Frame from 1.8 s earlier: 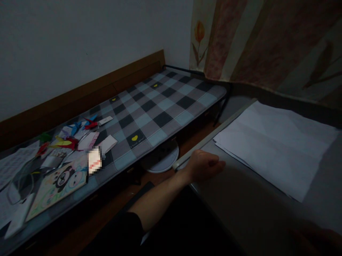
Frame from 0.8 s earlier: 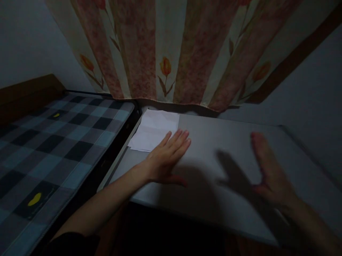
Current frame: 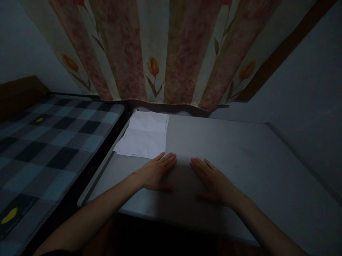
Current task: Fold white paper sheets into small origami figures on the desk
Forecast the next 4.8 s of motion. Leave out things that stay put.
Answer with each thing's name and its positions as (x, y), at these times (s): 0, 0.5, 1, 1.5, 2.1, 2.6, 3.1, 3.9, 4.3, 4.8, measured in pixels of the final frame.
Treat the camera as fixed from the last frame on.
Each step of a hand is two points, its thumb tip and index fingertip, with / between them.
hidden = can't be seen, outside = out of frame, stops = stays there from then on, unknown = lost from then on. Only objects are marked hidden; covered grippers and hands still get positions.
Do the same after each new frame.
white creased paper sheet: (144, 133) (144, 133) (144, 133) (144, 133) (144, 133) (144, 133) (144, 133) (144, 131) (145, 130) (146, 125)
right hand: (197, 193)/(190, 163) (196, 195)/(190, 164) (196, 193)/(190, 164) (198, 184)/(193, 166) (200, 178)/(195, 168) (200, 177)/(195, 166) (201, 175)/(197, 165) (205, 172)/(201, 167) (203, 177)/(197, 168) (198, 177)/(193, 169)

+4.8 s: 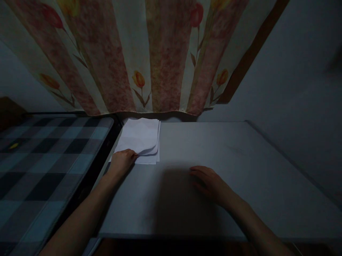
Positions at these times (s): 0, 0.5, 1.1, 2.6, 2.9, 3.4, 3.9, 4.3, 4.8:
white creased paper sheet: (138, 137) (141, 134) (168, 162) (187, 163) (190, 163) (188, 173) (187, 170) stops
left hand: (137, 156)/(134, 157) (132, 147)/(132, 148) (177, 186)/(180, 181) (163, 171)/(163, 168) (162, 169)/(163, 170) (162, 173)/(170, 170) (168, 187)/(174, 171) stops
right hand: (196, 183)/(189, 175) (196, 181)/(190, 174) (203, 175)/(199, 158) (204, 173)/(203, 161) (207, 175)/(205, 170) (216, 178)/(203, 178) (217, 177)/(203, 173) (198, 173)/(192, 162) (197, 174)/(193, 162)

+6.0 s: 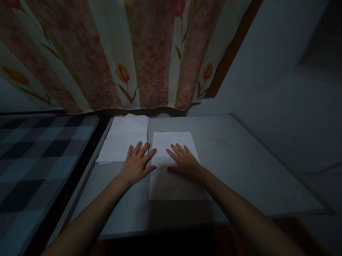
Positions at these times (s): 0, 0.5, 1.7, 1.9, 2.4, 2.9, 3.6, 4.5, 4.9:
white creased paper sheet: (176, 163) (180, 162) (184, 161) (184, 161) (185, 161) (184, 159) (182, 161) stops
left hand: (154, 167)/(156, 151) (149, 165)/(150, 149) (174, 180)/(176, 157) (174, 179)/(175, 155) (171, 164)/(167, 142) (171, 165)/(172, 145) (168, 191)/(176, 163) unknown
right hand: (167, 170)/(167, 150) (171, 170)/(170, 150) (184, 165)/(178, 148) (190, 165)/(184, 148) (193, 153)/(196, 137) (200, 146)/(202, 134) (201, 184)/(192, 155) (205, 197)/(192, 170) (204, 178)/(189, 170)

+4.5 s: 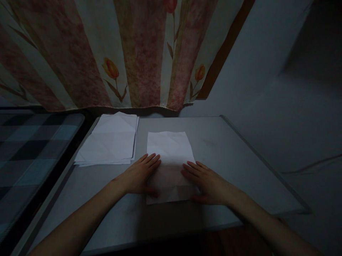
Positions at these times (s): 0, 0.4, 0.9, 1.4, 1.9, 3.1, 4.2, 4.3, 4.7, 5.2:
white creased paper sheet: (170, 164) (171, 163) (171, 164) (171, 158) (168, 148) (169, 149) (169, 148) (169, 148) (177, 141) (171, 154)
right hand: (193, 201)/(181, 173) (193, 181)/(178, 173) (197, 163)/(186, 156) (194, 160)/(189, 160) (188, 155)/(193, 156) (183, 159)/(183, 141) (186, 162)/(184, 164) (186, 161)/(185, 164) (183, 145)/(191, 131) (180, 149)/(182, 134)

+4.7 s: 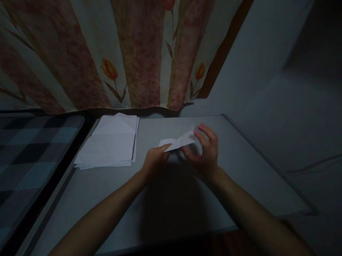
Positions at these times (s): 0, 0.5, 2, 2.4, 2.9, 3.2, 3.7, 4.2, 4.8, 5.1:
white creased paper sheet: (178, 142) (172, 155) (166, 145) (165, 145) (168, 143) (170, 144) (168, 148) (166, 146) (165, 150) (164, 152)
right hand: (185, 146)/(192, 132) (181, 150)/(183, 134) (179, 148)/(179, 135) (170, 155)/(164, 145) (178, 153)/(185, 131) (182, 149)/(192, 129) (181, 170)/(170, 163) (177, 154)/(178, 149) (171, 159)/(173, 146) (171, 162)/(170, 147)

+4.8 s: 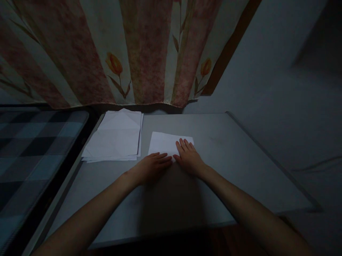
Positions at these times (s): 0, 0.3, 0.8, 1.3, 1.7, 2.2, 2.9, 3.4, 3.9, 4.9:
left hand: (165, 170)/(173, 163) (154, 163)/(163, 159) (164, 153)/(170, 147) (175, 164)/(169, 149) (171, 163)/(167, 151) (167, 160)/(165, 150) (165, 159)/(163, 147) (165, 161)/(162, 146) (164, 160)/(165, 147) (161, 151)/(163, 151)
right hand: (175, 155)/(177, 143) (175, 158)/(174, 143) (175, 160)/(174, 143) (177, 159)/(173, 145) (182, 157)/(182, 143) (181, 153)/(182, 143) (183, 154)/(181, 146) (183, 156)/(180, 148) (180, 155)/(178, 147) (177, 151)/(176, 142)

